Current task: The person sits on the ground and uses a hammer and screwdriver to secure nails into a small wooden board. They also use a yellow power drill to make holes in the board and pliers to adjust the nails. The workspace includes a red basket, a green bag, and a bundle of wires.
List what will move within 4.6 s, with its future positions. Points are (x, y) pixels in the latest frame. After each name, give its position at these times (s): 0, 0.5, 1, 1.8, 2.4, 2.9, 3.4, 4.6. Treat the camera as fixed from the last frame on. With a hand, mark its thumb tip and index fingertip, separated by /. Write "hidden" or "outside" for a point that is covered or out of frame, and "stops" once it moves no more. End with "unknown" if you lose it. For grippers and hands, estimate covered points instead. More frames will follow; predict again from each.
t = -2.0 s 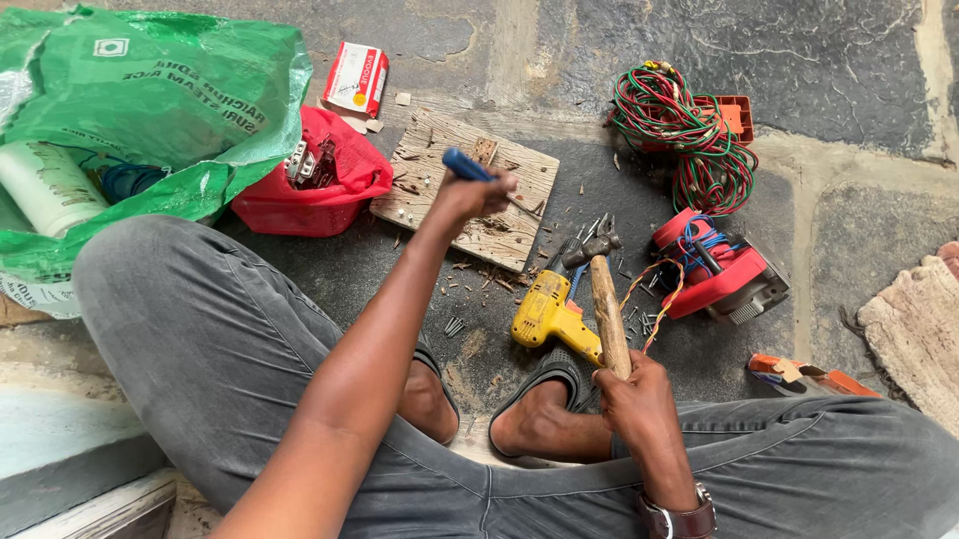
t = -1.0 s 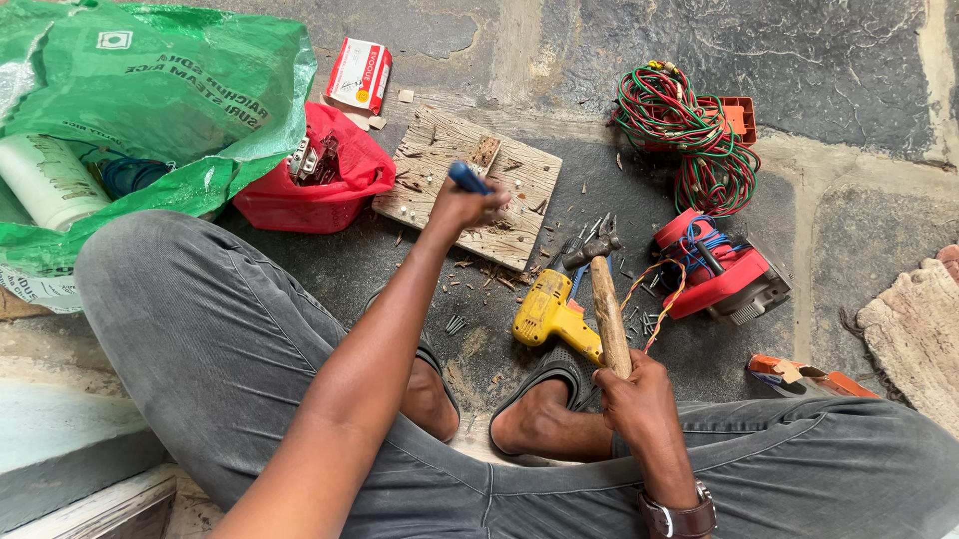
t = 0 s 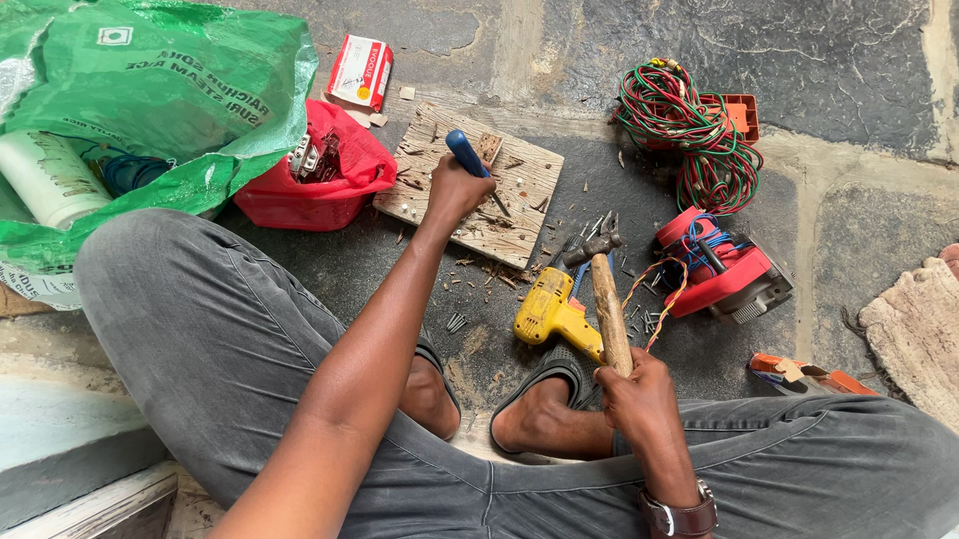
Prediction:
blue-handled screwdriver: (474, 165) (484, 179) (491, 179) (513, 188) (519, 195) (515, 182) (523, 184) (527, 186)
wooden-handled hammer: (607, 299) (606, 300) (603, 299) (565, 228) (578, 217) (588, 228) (630, 177) (574, 235)
left hand: (494, 183)/(488, 172) (503, 191)/(489, 184) (506, 189)/(501, 183) (528, 203)/(521, 193) (532, 208)/(524, 195) stops
right hand: (598, 370)/(602, 366) (598, 370)/(601, 367) (596, 369)/(599, 361) (565, 289)/(580, 272) (586, 283)/(602, 270) (590, 286)/(613, 273) (597, 270)/(617, 251) (600, 290)/(625, 256)

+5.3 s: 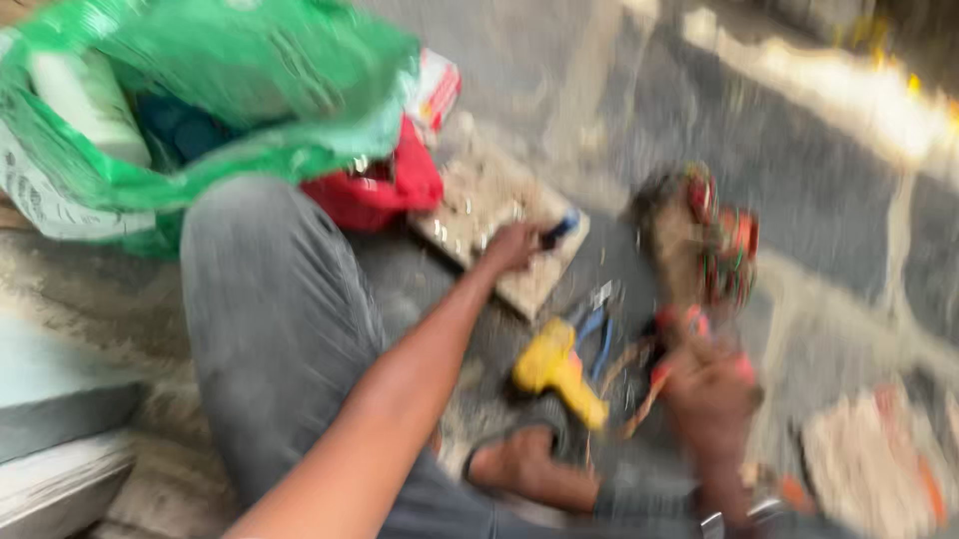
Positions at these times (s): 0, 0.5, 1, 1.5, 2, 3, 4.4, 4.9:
blue-handled screwdriver: (551, 237) (547, 239) (552, 240) (548, 208) (542, 218) (513, 233) (528, 227) (519, 230)
wooden-handled hammer: (679, 277) (620, 280) (602, 287) (554, 325) (539, 300) (544, 296) (567, 307) (571, 309)
left hand: (550, 255)/(547, 237) (554, 256)/(547, 241) (556, 259)/(551, 246) (588, 192)/(556, 215) (578, 178)/(567, 199) (561, 150)/(549, 160) (557, 249)/(542, 240) (537, 244)/(536, 235)
right hand: (685, 354)/(690, 329) (630, 351)/(646, 334) (612, 358)/(620, 354) (546, 363)/(549, 348) (543, 332)/(543, 301) (549, 330)/(550, 303) (572, 337)/(574, 310) (574, 339)/(578, 309)

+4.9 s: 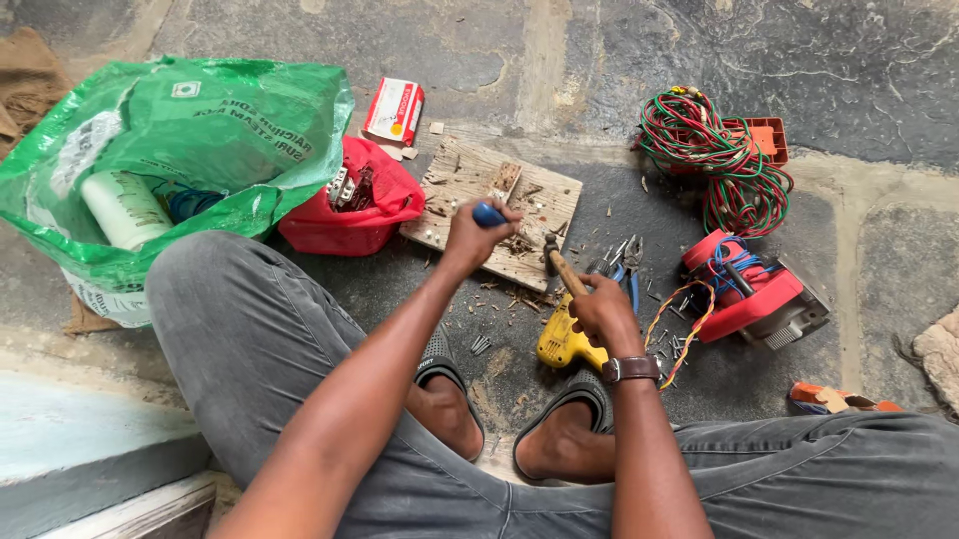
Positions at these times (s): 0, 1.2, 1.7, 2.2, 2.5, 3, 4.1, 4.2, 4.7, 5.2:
blue-handled screwdriver: (491, 219) (493, 220) (494, 216) (513, 216) (519, 219) (536, 193) (548, 211) (559, 218) (555, 213) (553, 211)
wooden-handled hammer: (569, 279) (576, 279) (574, 276) (574, 278) (574, 278) (568, 293) (587, 272) (589, 270) (604, 282) (922, 260)
left hand: (514, 226)/(509, 217) (516, 224)/(511, 218) (507, 222)/(507, 214) (522, 228)/(526, 218) (534, 235)/(533, 222) (555, 208)/(554, 193) (562, 221)/(564, 192) (568, 228)/(572, 203) (567, 226)/(573, 210) (568, 226)/(576, 216)
right hand: (578, 308)/(581, 276) (582, 306)/(589, 276) (584, 306)/(590, 276) (583, 308)/(590, 278) (582, 308)/(590, 278) (560, 313)/(572, 329) (617, 317)/(621, 318) (582, 327)/(586, 321) (604, 330)/(608, 327) (638, 330)/(644, 326)

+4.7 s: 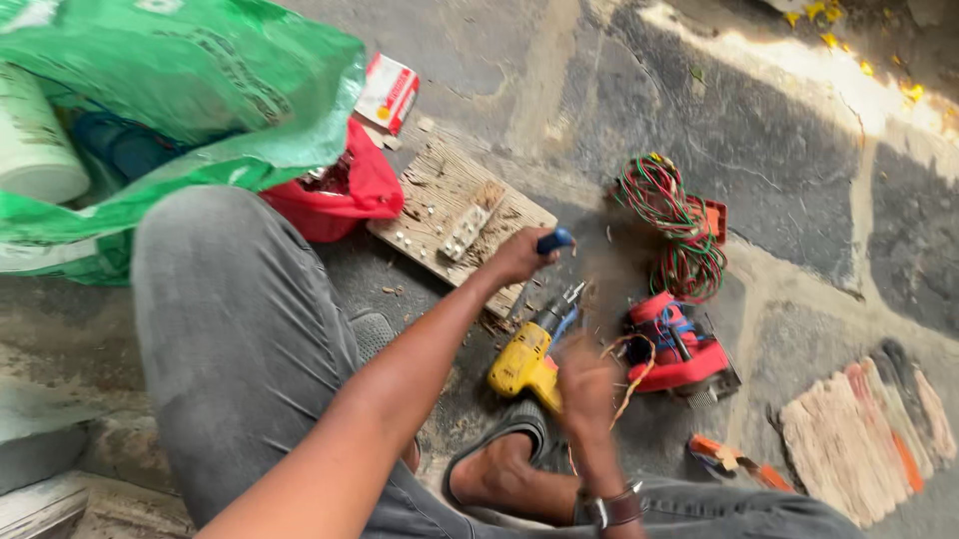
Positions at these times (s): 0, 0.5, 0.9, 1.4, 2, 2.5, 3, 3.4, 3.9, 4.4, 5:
blue-handled screwdriver: (548, 244) (545, 241) (549, 254) (540, 241) (549, 241) (546, 242) (545, 235) (548, 240) (550, 232) (566, 223) (575, 217)
wooden-handled hammer: (590, 322) (848, 364) (618, 316) (591, 335) (871, 278) (796, 291) (755, 254) (641, 297) (578, 315) (522, 322) (528, 318)
left hand: (557, 259)/(566, 246) (556, 258)/(565, 251) (555, 260)/(562, 253) (556, 257)/(565, 242) (581, 249)/(558, 253) (575, 249)/(556, 253) (571, 248)/(553, 249) (579, 248)/(574, 244) (568, 248)/(578, 244) (583, 237)/(582, 238) (590, 216)/(588, 222)
right hand: (583, 366)/(585, 363) (614, 372)/(617, 368) (588, 381)/(577, 411) (575, 371)/(582, 390) (755, 261)/(763, 259) (745, 269)/(754, 269) (712, 269)/(723, 260) (640, 284)/(646, 279) (568, 301)/(573, 305) (521, 340)/(533, 326) (527, 339)/(531, 333)

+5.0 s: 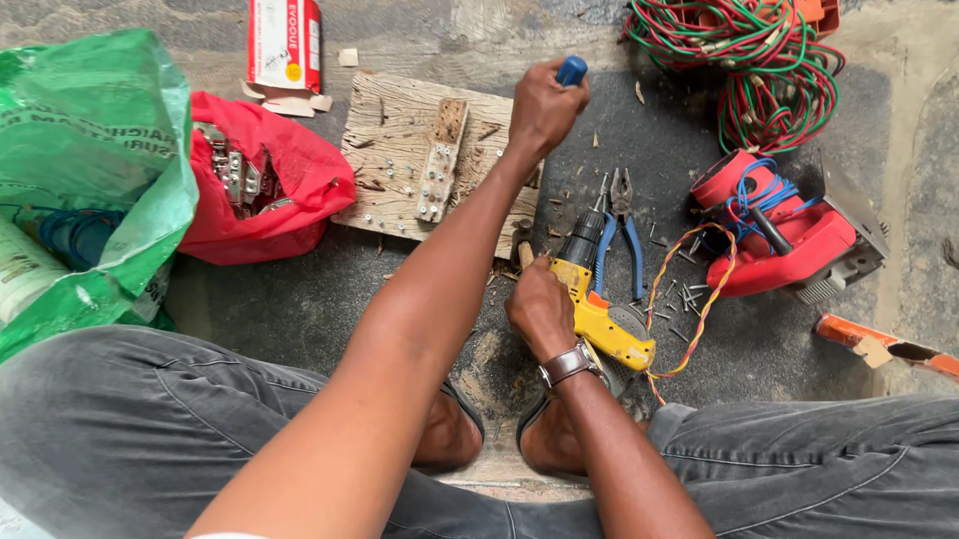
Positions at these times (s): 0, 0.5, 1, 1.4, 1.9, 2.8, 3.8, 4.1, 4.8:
blue-handled screwdriver: (557, 97) (576, 91) (425, 165) (434, 197) (439, 207) (409, 200) (468, 184) (494, 186) (456, 146)
wooden-handled hammer: (527, 260) (532, 248) (544, 237) (547, 236) (544, 239) (541, 238) (543, 236) (563, 280) (657, 262)
left hand: (580, 87)/(580, 98) (589, 90)/(592, 80) (405, 121)/(399, 123) (416, 166)/(418, 164) (467, 206)/(446, 192) (432, 187)/(410, 177) (501, 192)/(478, 165) (512, 202)/(503, 185) (489, 188)/(474, 158)
right hand: (529, 290)/(539, 276) (537, 281)/(543, 269) (538, 263)/(549, 256) (542, 261)/(561, 241) (541, 259)/(555, 242) (537, 262)/(553, 243) (537, 263)/(554, 242) (543, 274)/(553, 282) (612, 331)/(635, 315)

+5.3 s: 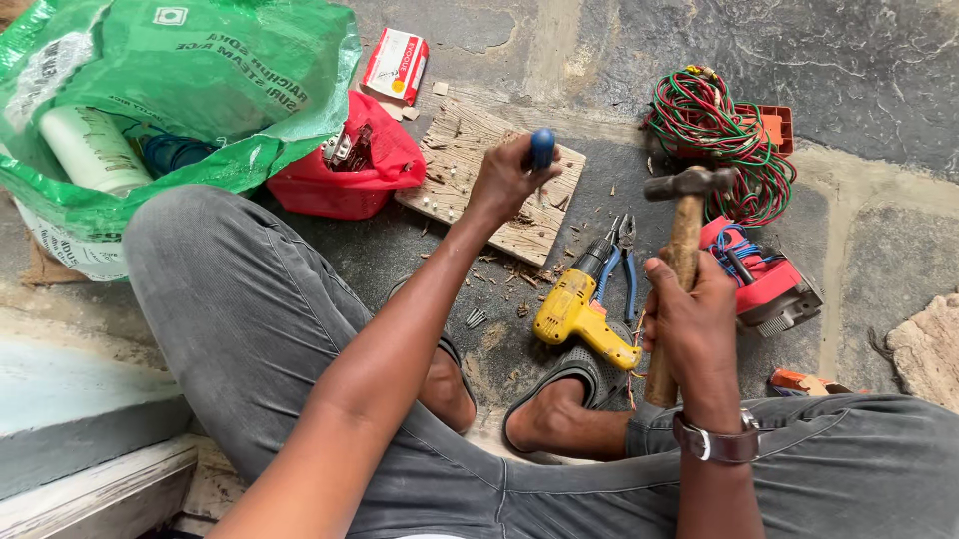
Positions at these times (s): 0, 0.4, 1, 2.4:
blue-handled screwdriver: (541, 156) (533, 179) (540, 180) (549, 199)
wooden-handled hammer: (682, 255) (660, 262) (645, 261) (679, 268)
left hand: (560, 170)/(551, 156) (551, 194)/(545, 179) stops
right hand: (649, 259)/(655, 263) (631, 265)/(642, 282) (617, 268)/(627, 282) (650, 290)/(660, 300)

